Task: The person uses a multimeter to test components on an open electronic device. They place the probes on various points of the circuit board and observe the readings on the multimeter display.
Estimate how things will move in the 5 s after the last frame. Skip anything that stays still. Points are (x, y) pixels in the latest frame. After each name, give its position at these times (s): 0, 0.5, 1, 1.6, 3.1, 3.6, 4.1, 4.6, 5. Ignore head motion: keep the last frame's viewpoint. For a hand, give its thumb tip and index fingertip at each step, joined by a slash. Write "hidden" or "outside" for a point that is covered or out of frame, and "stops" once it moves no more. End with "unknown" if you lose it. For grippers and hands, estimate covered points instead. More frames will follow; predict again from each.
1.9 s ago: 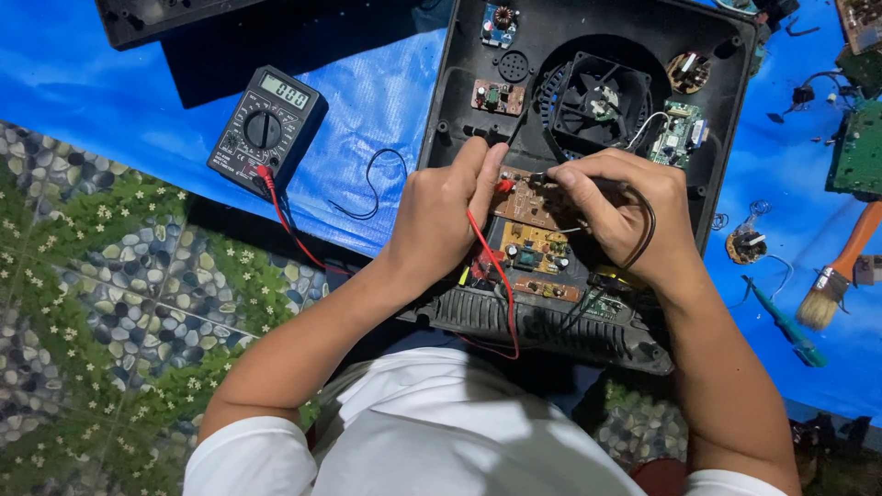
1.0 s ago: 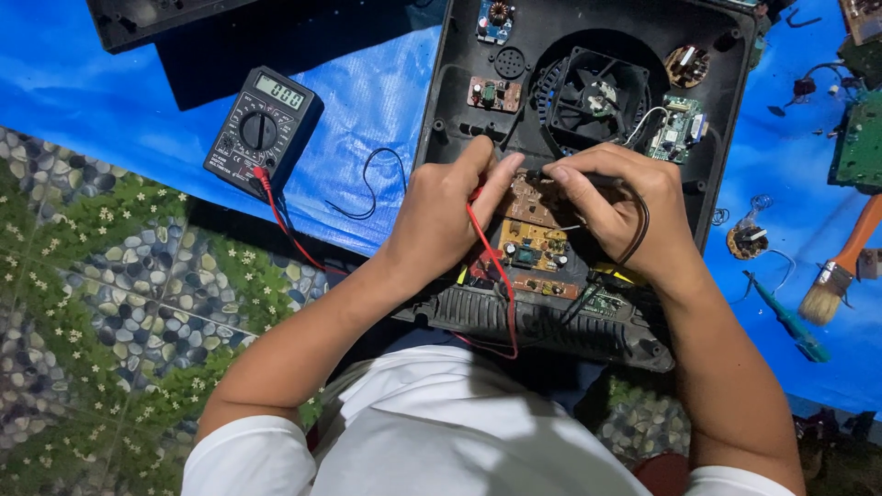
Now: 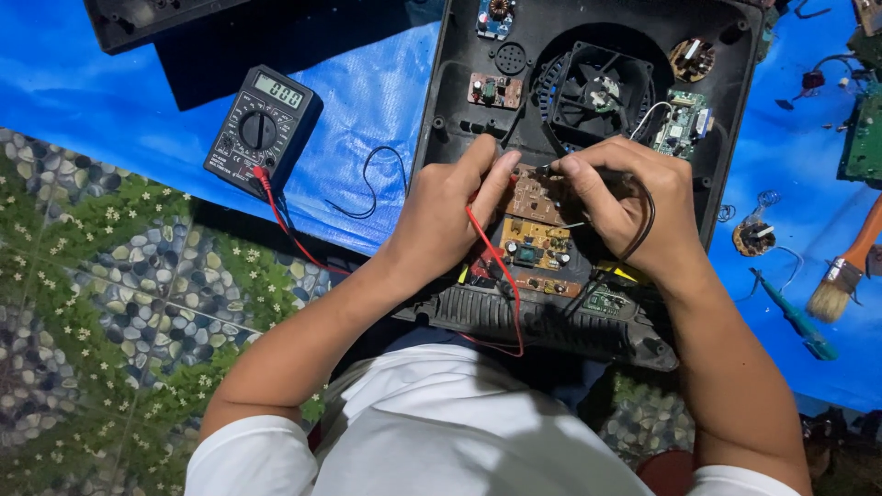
black multimeter probe: (582, 172) (581, 171) (583, 171) (583, 174) (583, 174) (587, 176) (586, 177) (599, 171) (597, 172)
left hand: (517, 161)/(492, 183) (519, 157)/(494, 181) (514, 148)/(491, 179) (531, 155)/(503, 181) (529, 162)/(505, 186) (526, 158)/(499, 186) (525, 158)/(499, 189) (524, 164)/(500, 195) (535, 164)/(509, 190)

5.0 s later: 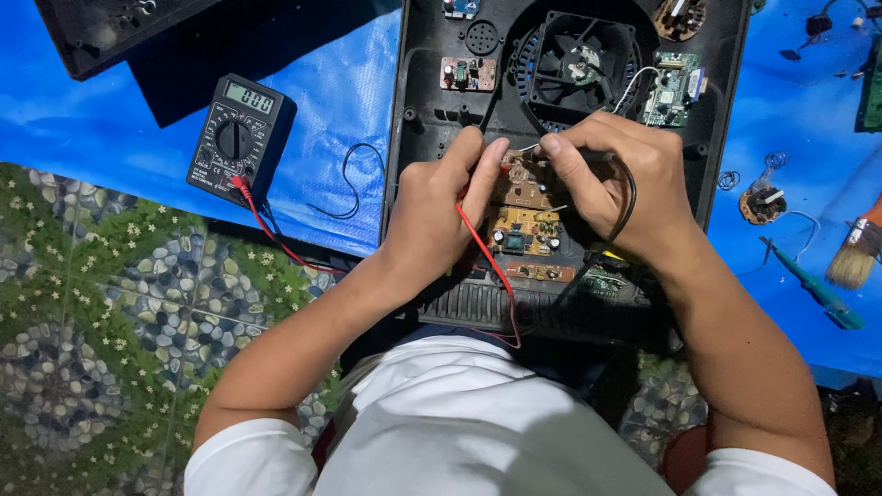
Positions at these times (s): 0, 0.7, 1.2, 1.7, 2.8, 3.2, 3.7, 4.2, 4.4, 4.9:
right hand: (551, 134)/(548, 153) (549, 137)/(547, 154) (551, 135)/(548, 154) (542, 151)/(542, 168) (551, 140)/(563, 176) (554, 136)/(559, 169) (549, 139)/(553, 166) (549, 138)/(550, 161) (549, 134)/(550, 158) (555, 125)/(555, 149)

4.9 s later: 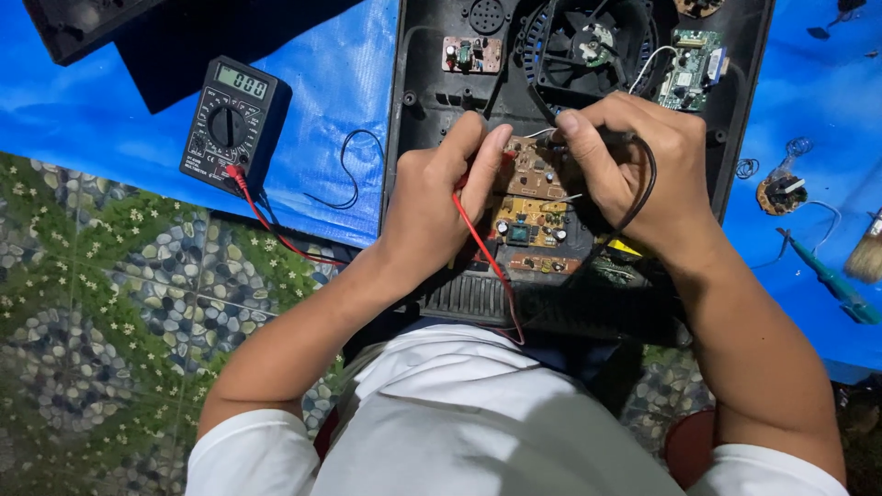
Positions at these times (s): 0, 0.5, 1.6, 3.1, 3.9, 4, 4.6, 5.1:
red multimeter probe: (477, 172) (483, 172) (502, 172) (496, 168) (481, 185) (479, 184) (478, 181) (472, 180)
black multimeter probe: (594, 135) (592, 136) (597, 139) (598, 136) (596, 145) (593, 147) (585, 151) (582, 148)
left hand: (505, 139)/(485, 168) (512, 143)/(485, 168) (538, 141)/(509, 164) (525, 132)/(495, 165) (510, 149)/(482, 179) (511, 149)/(486, 177) (506, 143)/(484, 177) (503, 140)/(483, 177)
right hand: (563, 110)/(563, 135) (561, 114)/(568, 140) (567, 111)/(574, 139) (567, 112)/(575, 137) (567, 120)/(574, 148) (562, 121)/(567, 151) (554, 130)/(555, 156) (555, 128)/(549, 148)

